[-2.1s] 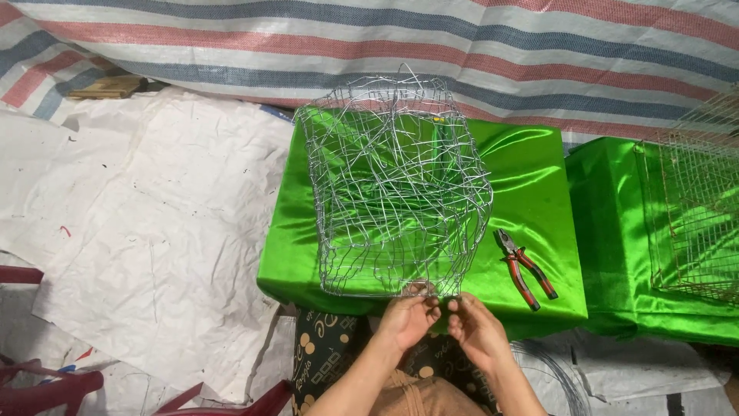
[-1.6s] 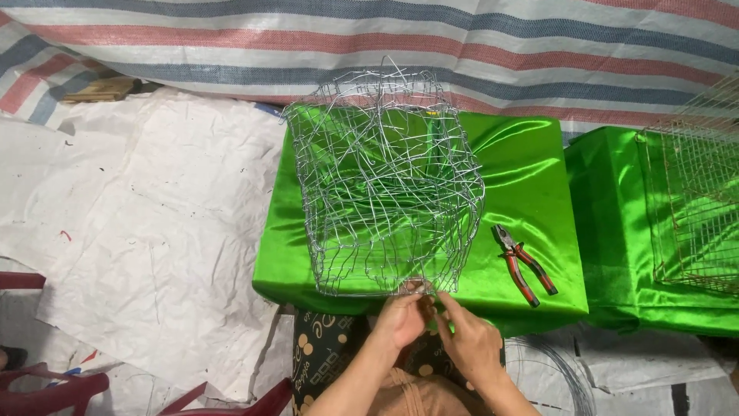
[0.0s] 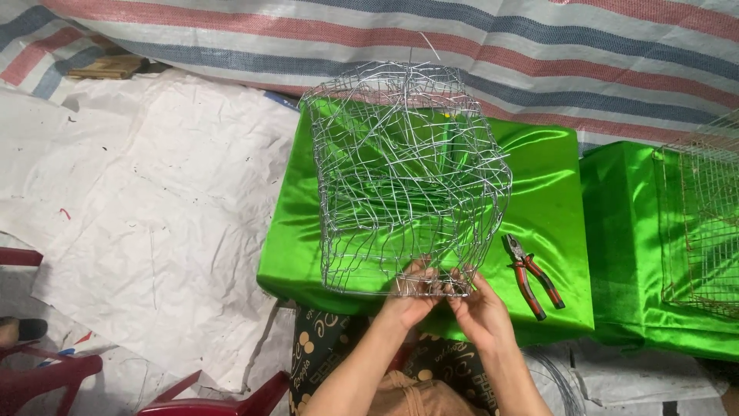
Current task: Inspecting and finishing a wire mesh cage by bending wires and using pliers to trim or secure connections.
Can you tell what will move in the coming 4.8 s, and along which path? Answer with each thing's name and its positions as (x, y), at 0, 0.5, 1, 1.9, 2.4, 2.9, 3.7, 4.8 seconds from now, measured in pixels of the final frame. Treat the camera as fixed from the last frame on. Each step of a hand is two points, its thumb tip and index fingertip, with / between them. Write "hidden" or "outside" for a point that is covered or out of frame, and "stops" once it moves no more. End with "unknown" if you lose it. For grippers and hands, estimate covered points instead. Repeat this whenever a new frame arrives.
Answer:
silver wire mesh cage: (409, 185) (404, 186) (401, 188) (402, 187) (401, 190) (398, 191) stops
left hand: (432, 268)/(428, 261) (432, 271)/(423, 262) (432, 273)/(423, 267) (433, 270)/(426, 265) (434, 304)/(415, 258) (433, 303)/(422, 268) (430, 304)/(417, 268) (428, 301)/(412, 260)
right hand: (471, 274)/(466, 271) (469, 278)/(469, 273) (467, 277)/(456, 268) (470, 272)/(462, 267) (471, 274)/(460, 269) (474, 269)/(461, 272) (471, 290)/(469, 275) (468, 288)/(463, 274)

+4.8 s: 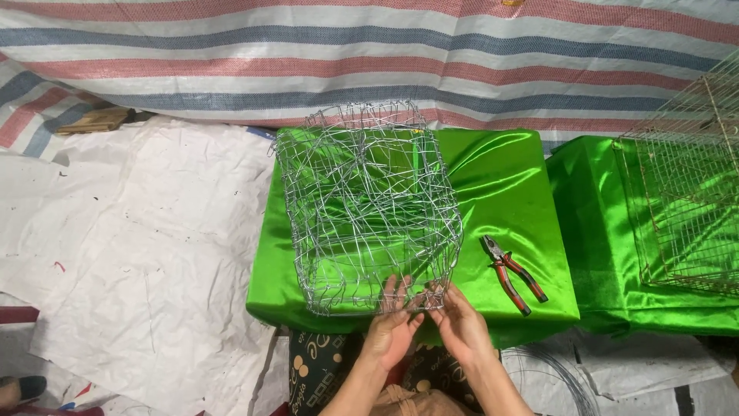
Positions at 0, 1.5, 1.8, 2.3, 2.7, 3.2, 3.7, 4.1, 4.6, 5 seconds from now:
silver wire mesh cage: (367, 209) (362, 209) (358, 207) (354, 204) (356, 205) (359, 208) (357, 210) (355, 210) (349, 209) (348, 210)
right hand: (449, 295)/(444, 282) (448, 285)/(423, 289) (448, 284)/(421, 285) (445, 281)/(421, 277) (442, 284)/(424, 283) (441, 289)/(431, 285) (439, 289)/(420, 288) (440, 285)/(409, 283) (443, 286)/(415, 291) (445, 289)/(449, 273)

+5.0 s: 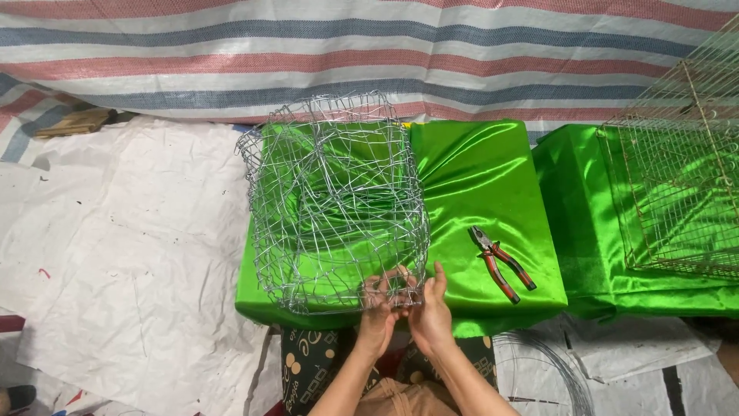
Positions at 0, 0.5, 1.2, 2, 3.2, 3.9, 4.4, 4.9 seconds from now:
silver wire mesh cage: (336, 202) (345, 202) (339, 200) (346, 201) (353, 204) (354, 211) (354, 189) (408, 159)
left hand: (389, 306)/(377, 273) (391, 302)/(384, 271) (391, 302)/(390, 272) (394, 300)/(381, 270) (402, 299)/(401, 295) (280, 287)/(264, 255) (288, 255)/(279, 227) (248, 211)/(254, 189)
right hand: (434, 277)/(439, 262) (433, 274)/(441, 259) (432, 270)/(439, 252) (428, 288)/(423, 278) (436, 285)/(431, 280) (443, 299)/(449, 254) (416, 254)/(431, 209) (523, 197)/(502, 173)

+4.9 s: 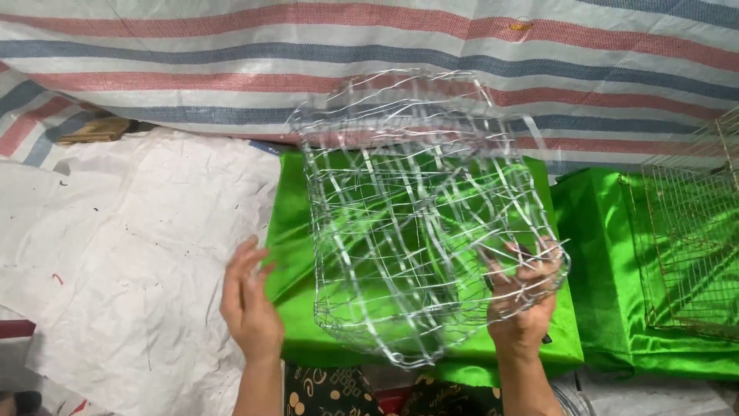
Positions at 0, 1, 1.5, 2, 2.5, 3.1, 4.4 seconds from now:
silver wire mesh cage: (427, 217) hidden hidden (466, 214) (455, 245) (450, 278) (421, 282)
left hand: (264, 271)/(272, 249) (345, 177)/(369, 160) (396, 202)/(391, 180) (321, 180)/(305, 164) (399, 257)/(389, 228) (386, 260)/(397, 254) (389, 263)/(388, 242)

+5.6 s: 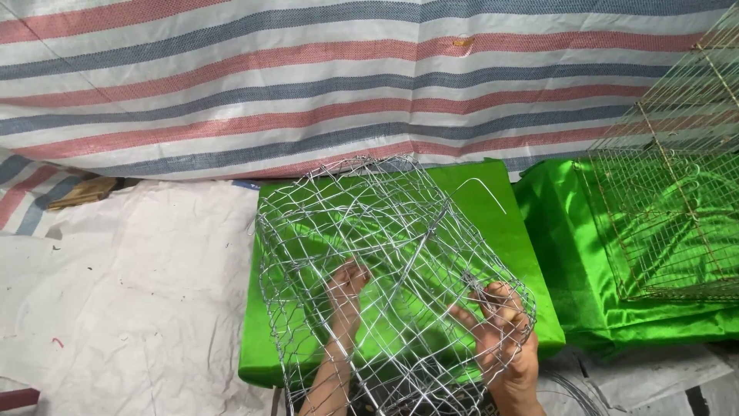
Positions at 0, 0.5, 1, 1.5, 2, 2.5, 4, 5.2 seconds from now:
silver wire mesh cage: (390, 289) (393, 253) (370, 235) (371, 236) (371, 236) (365, 232) (364, 229) (365, 226)
left hand: (364, 271)/(355, 256) (329, 301)/(336, 291) (304, 354)/(283, 332) (336, 375)/(329, 359) (377, 257)/(333, 204) (347, 170)/(345, 183) (297, 344)/(304, 344) (404, 321)/(391, 293)
right hand: (516, 354)/(499, 289) (476, 323)/(494, 290) (428, 299)/(444, 269) (450, 330)/(454, 314) (449, 311)/(453, 300) (437, 305)/(431, 302) (438, 293)/(417, 294) (438, 291)/(413, 295)

